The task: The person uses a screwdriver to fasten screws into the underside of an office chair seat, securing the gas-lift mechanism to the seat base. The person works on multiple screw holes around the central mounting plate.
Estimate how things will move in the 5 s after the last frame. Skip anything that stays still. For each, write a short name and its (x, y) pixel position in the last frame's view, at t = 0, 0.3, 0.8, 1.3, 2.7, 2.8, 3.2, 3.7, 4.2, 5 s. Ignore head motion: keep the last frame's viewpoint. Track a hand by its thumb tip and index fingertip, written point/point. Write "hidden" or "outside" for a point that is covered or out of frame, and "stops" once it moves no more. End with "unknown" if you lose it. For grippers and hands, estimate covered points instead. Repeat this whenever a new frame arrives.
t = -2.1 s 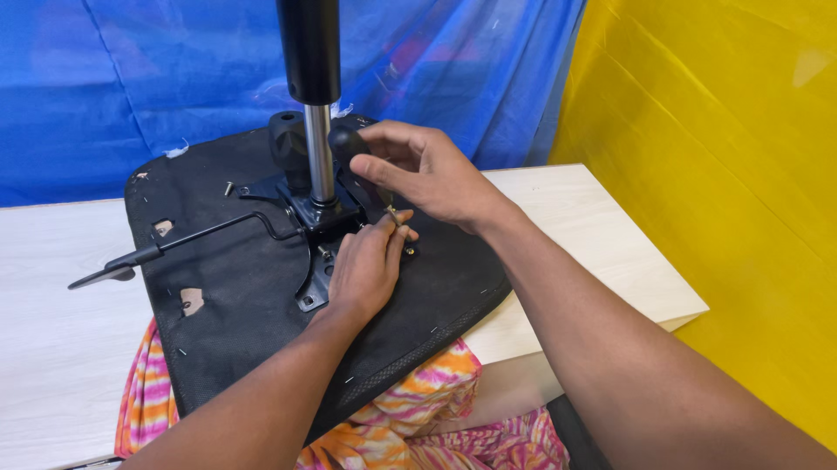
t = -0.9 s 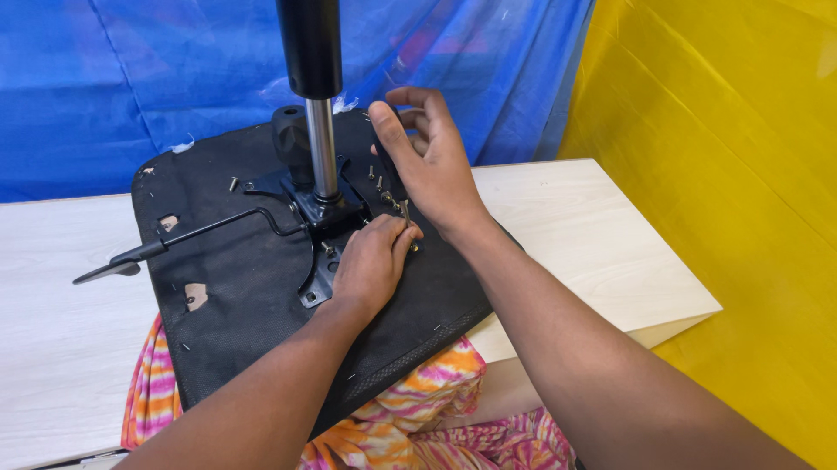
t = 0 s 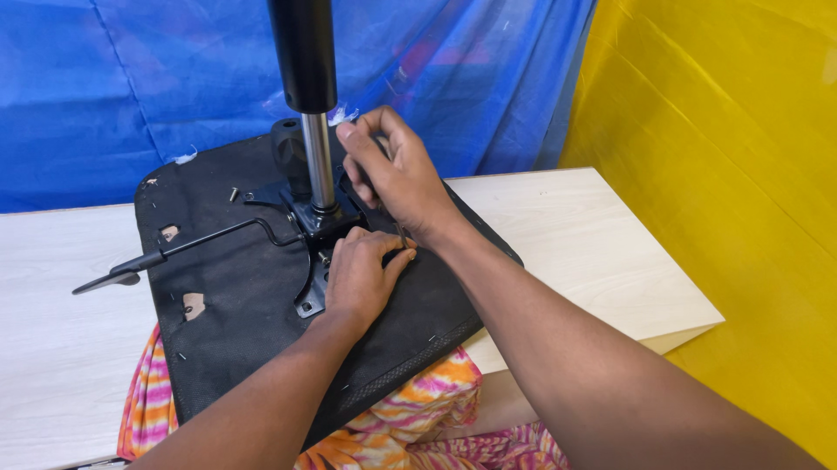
black-handled screwdriver: (387, 196) (389, 189) (400, 191) (401, 187) (406, 176) (407, 176) (405, 184) (406, 193) (404, 190) (396, 186)
left hand: (413, 256)/(409, 247) (413, 254)/(407, 248) (414, 254)/(405, 246) (416, 256)/(404, 249) (408, 257)/(400, 248) (408, 257)/(400, 248) (400, 241)/(400, 236) (403, 240)/(401, 231) (405, 237)/(400, 230) (410, 245)/(405, 235)
right hand: (347, 127)/(357, 149) (381, 119)/(372, 142) (384, 127)/(379, 142) (405, 106)/(366, 156) (373, 131)/(394, 146) (378, 127)/(384, 155) (401, 120)/(385, 131) (388, 143)/(384, 132) (395, 128)/(395, 132) (398, 112)/(370, 140)

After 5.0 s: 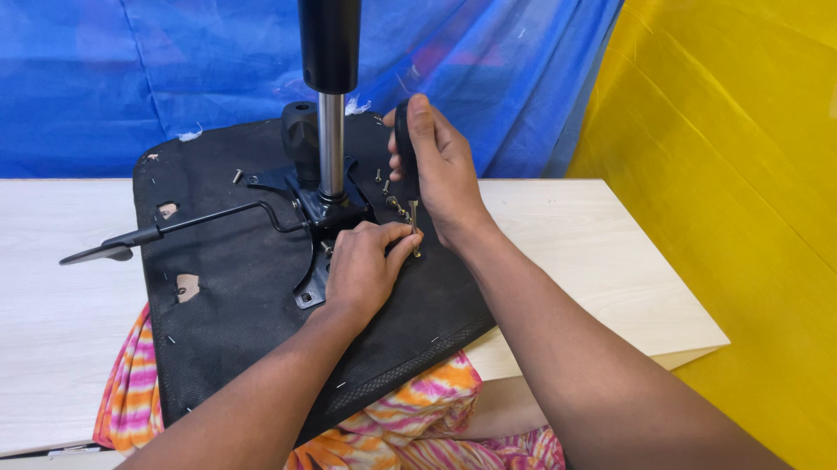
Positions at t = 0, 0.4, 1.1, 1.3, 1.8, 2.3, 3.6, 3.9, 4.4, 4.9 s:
right hand: (421, 97)/(386, 126) (421, 94)/(410, 131) (402, 114)/(404, 127) (398, 122)/(417, 125) (388, 124)/(422, 126) (441, 97)/(406, 134) (449, 93)/(388, 138) (425, 96)/(414, 134) (433, 97)/(421, 131) (465, 92)/(406, 132)

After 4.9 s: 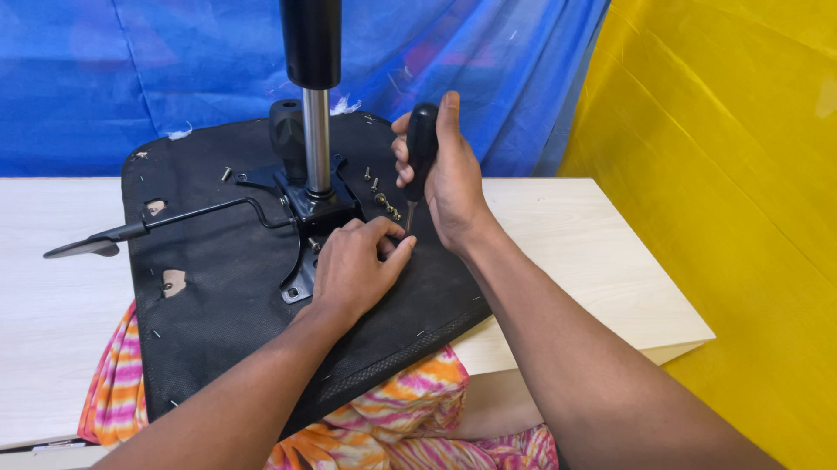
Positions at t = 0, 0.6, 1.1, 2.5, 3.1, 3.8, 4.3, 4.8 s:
right hand: (457, 91)/(399, 131) (442, 100)/(388, 137) (430, 99)/(391, 137) (391, 116)/(406, 122) (389, 89)/(384, 148) (386, 90)/(390, 117) (396, 78)/(396, 132) (407, 77)/(391, 124)

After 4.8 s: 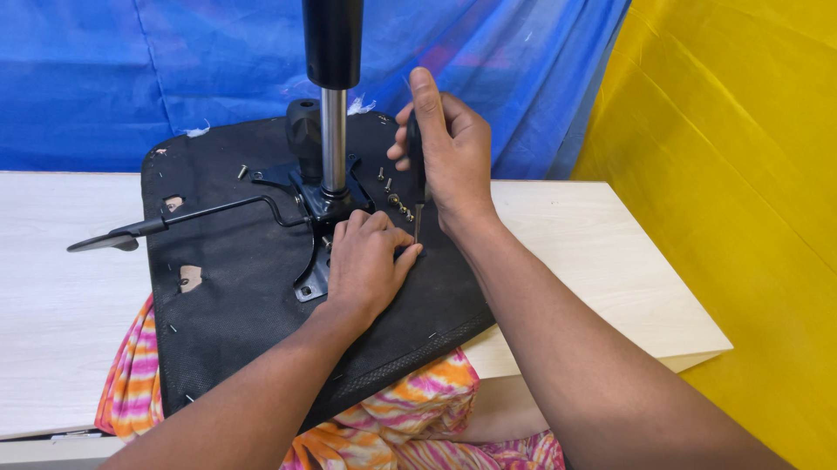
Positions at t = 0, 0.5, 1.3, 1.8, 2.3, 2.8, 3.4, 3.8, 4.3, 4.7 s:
left hand: (418, 251)/(409, 244) (418, 252)/(409, 245) (420, 252)/(408, 246) (422, 243)/(421, 231) (420, 246)/(415, 235) (421, 248)/(411, 242) (420, 247)/(420, 240) (423, 248)/(420, 242) stops
right hand: (420, 76)/(403, 124) (408, 85)/(405, 117) (416, 105)/(417, 124) (436, 107)/(430, 137) (452, 101)/(419, 136) (455, 95)/(419, 131) (458, 94)/(420, 143) (455, 95)/(425, 158) (432, 94)/(429, 141) (422, 97)/(397, 148)

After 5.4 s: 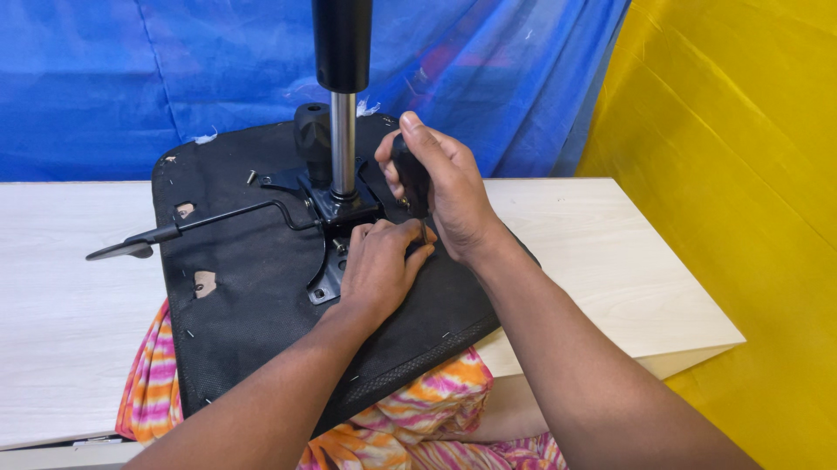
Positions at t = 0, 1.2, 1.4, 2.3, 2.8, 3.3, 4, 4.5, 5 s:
black-handled screwdriver: (417, 191) (450, 188) (448, 184) (446, 190) (439, 184) (442, 185) (444, 184) (436, 184) (436, 183)
right hand: (411, 115)/(384, 159) (480, 100)/(440, 156) (483, 95)/(443, 138) (453, 102)/(435, 157) (445, 90)/(432, 145) (459, 98)/(448, 127) (478, 104)/(433, 148) (459, 99)/(422, 138) (434, 101)/(432, 132)

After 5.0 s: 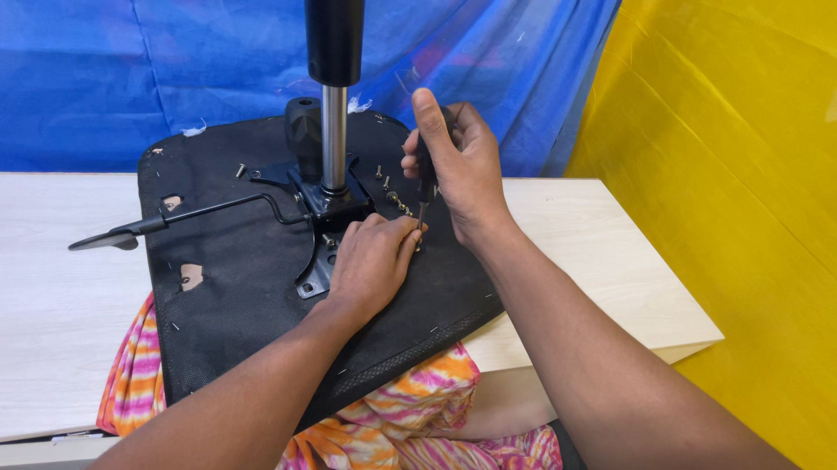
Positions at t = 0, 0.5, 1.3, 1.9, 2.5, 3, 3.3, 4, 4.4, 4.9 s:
right hand: (425, 96)/(423, 127) (468, 86)/(421, 125) (457, 93)/(419, 128) (472, 89)/(416, 130) (412, 108)/(407, 128) (453, 92)/(421, 118) (458, 89)/(419, 130) (416, 95)/(397, 128) (406, 99)/(413, 119) (437, 89)/(409, 118)

